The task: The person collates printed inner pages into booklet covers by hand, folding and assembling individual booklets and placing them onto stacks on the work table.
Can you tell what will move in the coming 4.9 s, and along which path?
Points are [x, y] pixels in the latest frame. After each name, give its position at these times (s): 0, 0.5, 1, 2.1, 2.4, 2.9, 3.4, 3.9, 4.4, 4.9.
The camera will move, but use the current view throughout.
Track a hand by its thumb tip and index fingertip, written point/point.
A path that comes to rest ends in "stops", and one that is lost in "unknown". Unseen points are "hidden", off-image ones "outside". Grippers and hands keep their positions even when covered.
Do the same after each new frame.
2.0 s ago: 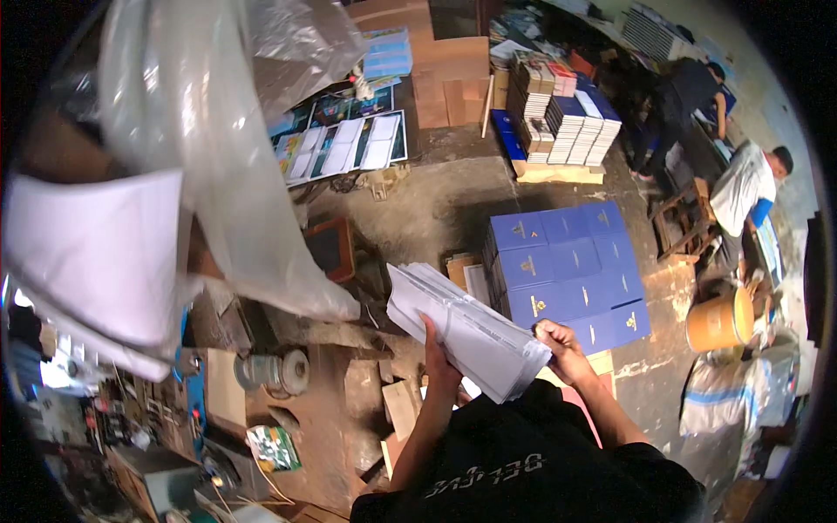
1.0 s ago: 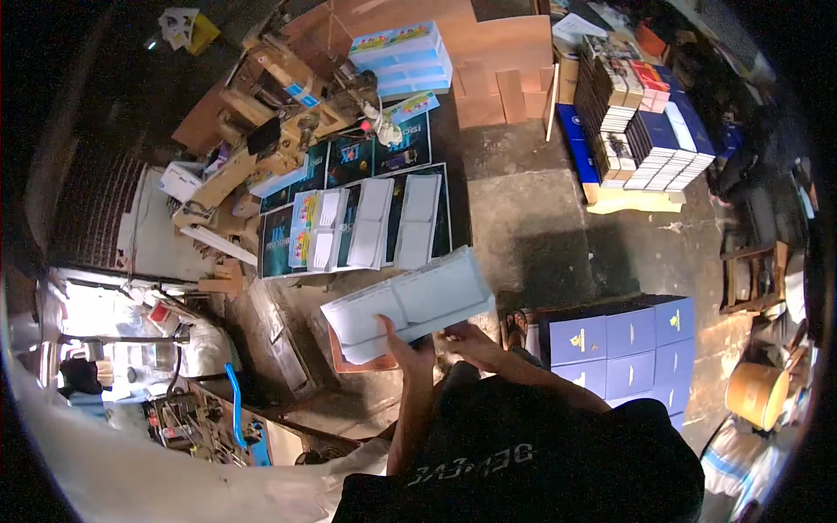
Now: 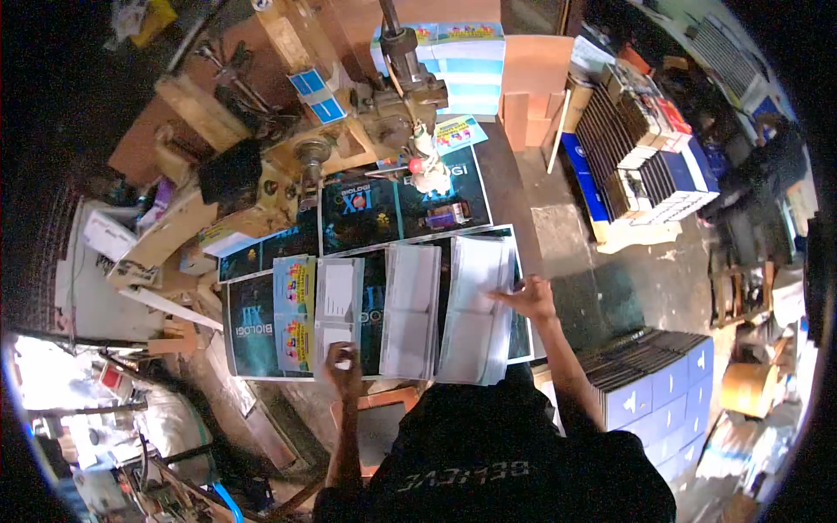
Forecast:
stack of white printed pages: [476, 310] [484, 313] [484, 313] [484, 313] [484, 313] [493, 308] [480, 320] stops
stack of white printed pages: [411, 310] [411, 310] [411, 310] [411, 310] [411, 310] [411, 310] [411, 310] [427, 316] [427, 318] [406, 343]
left hand: [353, 347]/[348, 344] [261, 346]/[247, 348] [277, 347]/[261, 337] [264, 339]/[249, 339] [300, 346]/[279, 333] [408, 371]/[400, 335] [395, 359]/[402, 340] [405, 401]/[410, 392] [378, 356]/[415, 354] [380, 391]/[378, 377]
right hand: [494, 295]/[520, 297] [469, 225]/[474, 204] [438, 239]/[441, 221] [468, 325]/[493, 315] [473, 324]/[494, 316] [490, 331]/[510, 303] [458, 335]/[470, 306] [425, 275]/[438, 264] [419, 249]/[447, 241] [427, 288]/[418, 250]

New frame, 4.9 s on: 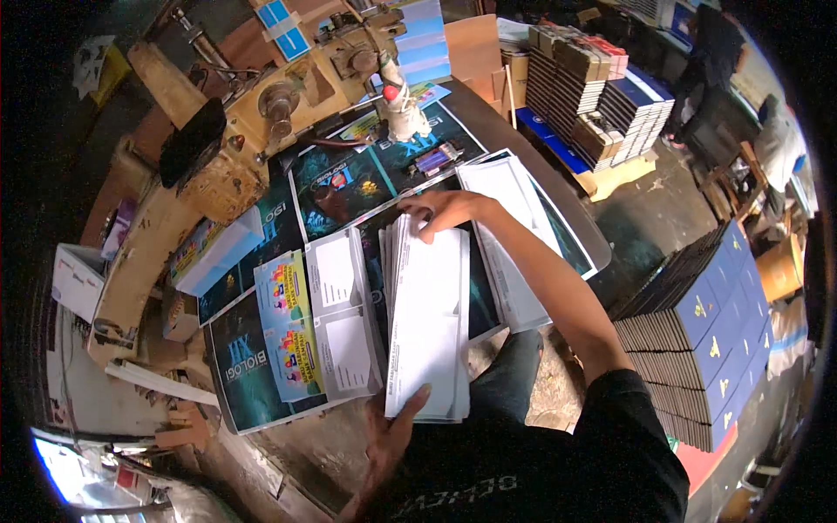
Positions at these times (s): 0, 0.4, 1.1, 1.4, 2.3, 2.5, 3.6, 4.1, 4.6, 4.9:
stack of white printed pages: [428, 318] [409, 283] [414, 283] [390, 273] [400, 251] [449, 316] [417, 301] [421, 315] stops
left hand: [418, 389]/[408, 376] [400, 377]/[375, 359] [409, 353]/[368, 348] [361, 349]/[345, 341] [409, 333]/[330, 241] [443, 326]/[350, 273] [426, 321]/[349, 271] [429, 328]/[355, 277] [425, 324]/[352, 276] [425, 318]/[346, 274]
right hand: [427, 240]/[401, 211] [450, 216]/[424, 170] [461, 240]/[417, 176] [433, 216]/[455, 158] [444, 307]/[443, 255] [444, 333]/[459, 263] [450, 346]/[427, 328] [430, 381]/[403, 383] [432, 388]/[412, 390] [427, 397]/[416, 399]

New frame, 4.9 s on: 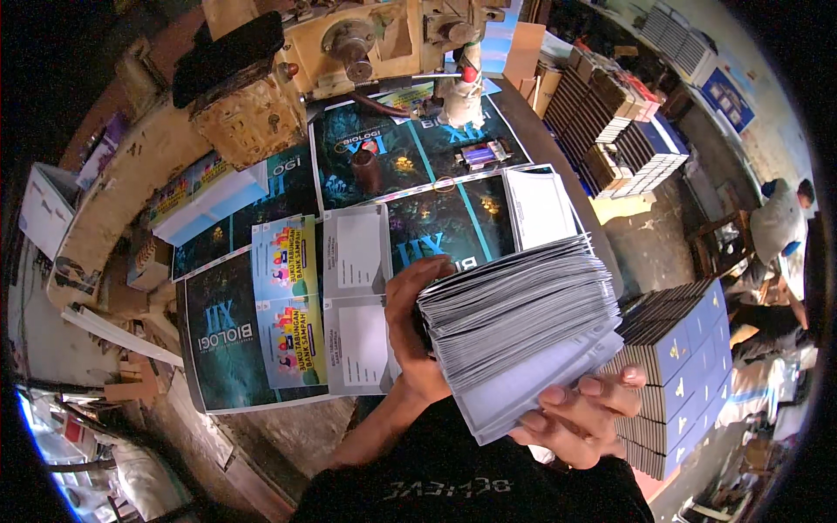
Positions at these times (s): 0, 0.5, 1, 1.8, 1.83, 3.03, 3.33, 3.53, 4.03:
stack of white printed pages: [521, 333] [529, 351] [531, 370] [529, 367] [529, 368] [395, 248] [394, 250] [383, 244] [407, 266]
left hand: [498, 331]/[429, 268] [505, 346]/[441, 282] [501, 371]/[452, 321] [500, 368]/[450, 316] [503, 368]/[448, 312] [457, 323]/[421, 275] [446, 330]/[427, 289] [441, 314]/[416, 277] [498, 291]/[451, 230]
right hand: [509, 418]/[517, 424] [534, 420]/[568, 389] [547, 417]/[579, 387] [564, 400]/[592, 374] [567, 391]/[590, 364] [555, 259]/[499, 250] [554, 280]/[504, 246] [513, 349]/[499, 275] [442, 343]/[459, 333]

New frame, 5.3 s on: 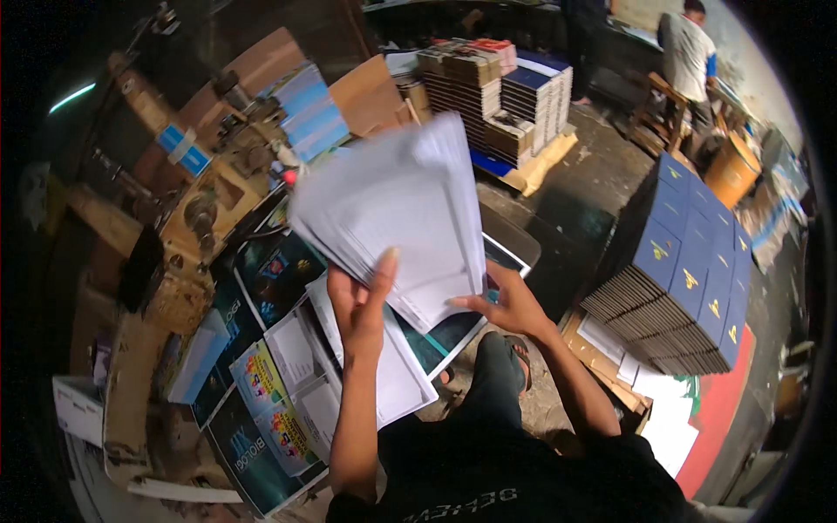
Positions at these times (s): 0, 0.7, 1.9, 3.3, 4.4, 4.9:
stack of white printed pages: [399, 222] [486, 330] [493, 326] [446, 269] stops
left hand: [393, 263]/[363, 229] [437, 363]/[380, 273] [482, 361]/[347, 254] [393, 479]/[395, 471] [394, 456]/[397, 456] [385, 495]/[391, 495]
right hand: [461, 310]/[464, 266] [494, 264]/[495, 222] [493, 262]/[492, 231] [514, 390]/[515, 389] [550, 450]/[557, 454] [567, 447]/[575, 449]

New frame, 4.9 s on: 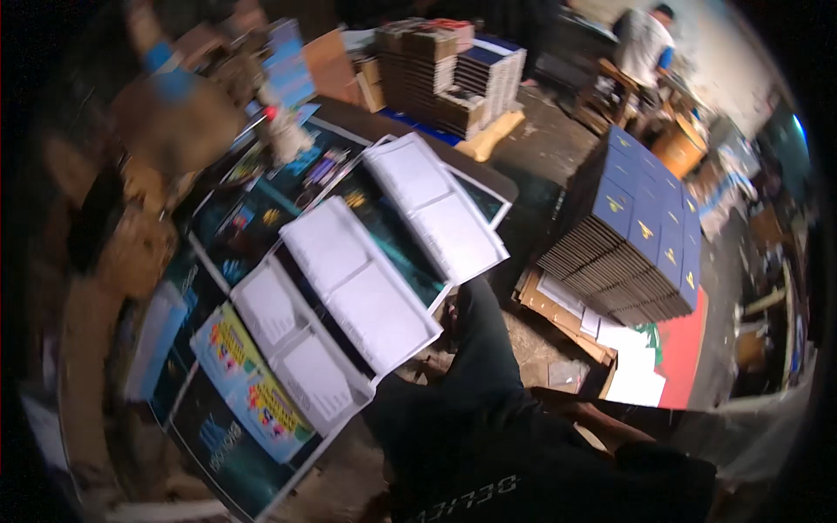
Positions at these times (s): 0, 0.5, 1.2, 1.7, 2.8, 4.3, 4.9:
thin set of white inner pages: hidden hidden hidden hidden [446, 198] [382, 268] [352, 260]
left hand: [377, 474]/[382, 474] [369, 332]/[323, 309] [387, 330]/[336, 295] [444, 342]/[433, 319] [423, 323]/[402, 299] [351, 402]/[329, 389] [315, 407]/[310, 412]
right hand: [552, 397]/[560, 397] [441, 299]/[445, 321] [442, 291]/[460, 288] [456, 267]/[458, 236] [487, 200]/[497, 188] [405, 284]/[411, 254] [377, 282]/[384, 239]

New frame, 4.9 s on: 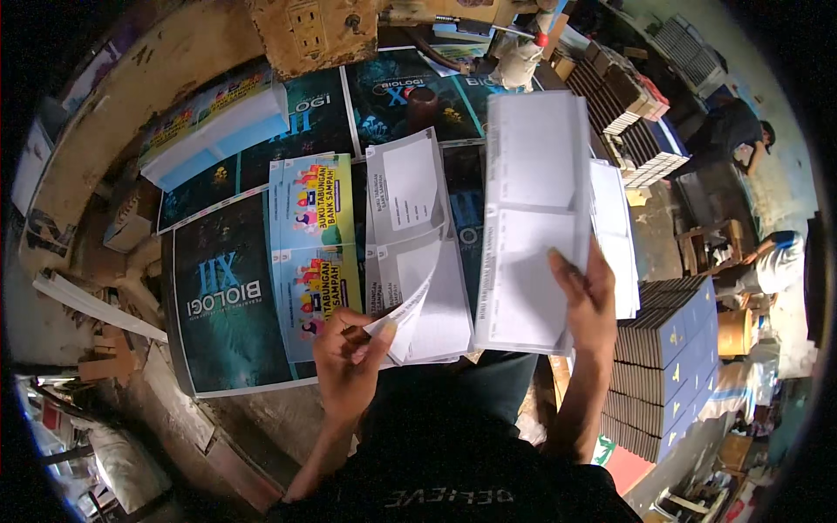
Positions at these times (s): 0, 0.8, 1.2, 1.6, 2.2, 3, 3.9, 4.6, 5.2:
thin set of white inner pages: [534, 220] [431, 252] [365, 252] hidden hidden hidden hidden hidden hidden
grey printed title sheet: [412, 248] [434, 250] [369, 251] hidden hidden hidden hidden hidden hidden
colourful blue and yellow booklet cover: [314, 251] [311, 255] [305, 240] [246, 247] [214, 269] [213, 282] stops
small brown cup: [421, 110] [421, 110] [421, 110] [421, 110] [421, 110] [513, 90] hidden [618, 152] hidden
left hand: [390, 331]/[376, 332] [326, 350]/[312, 329] [272, 350]/[271, 356] [245, 344]/[232, 319] [251, 294]/[212, 268] [524, 112]/[513, 81] [584, 126]/[604, 89] outside outside
right hand: [550, 260]/[570, 227] [452, 278]/[466, 255] [391, 285]/[408, 248] [290, 334]/[288, 283] [601, 256]/[609, 245] [618, 346]/[625, 343] [563, 372]/[571, 367] [566, 369]/[546, 361] [573, 320]/[573, 327]

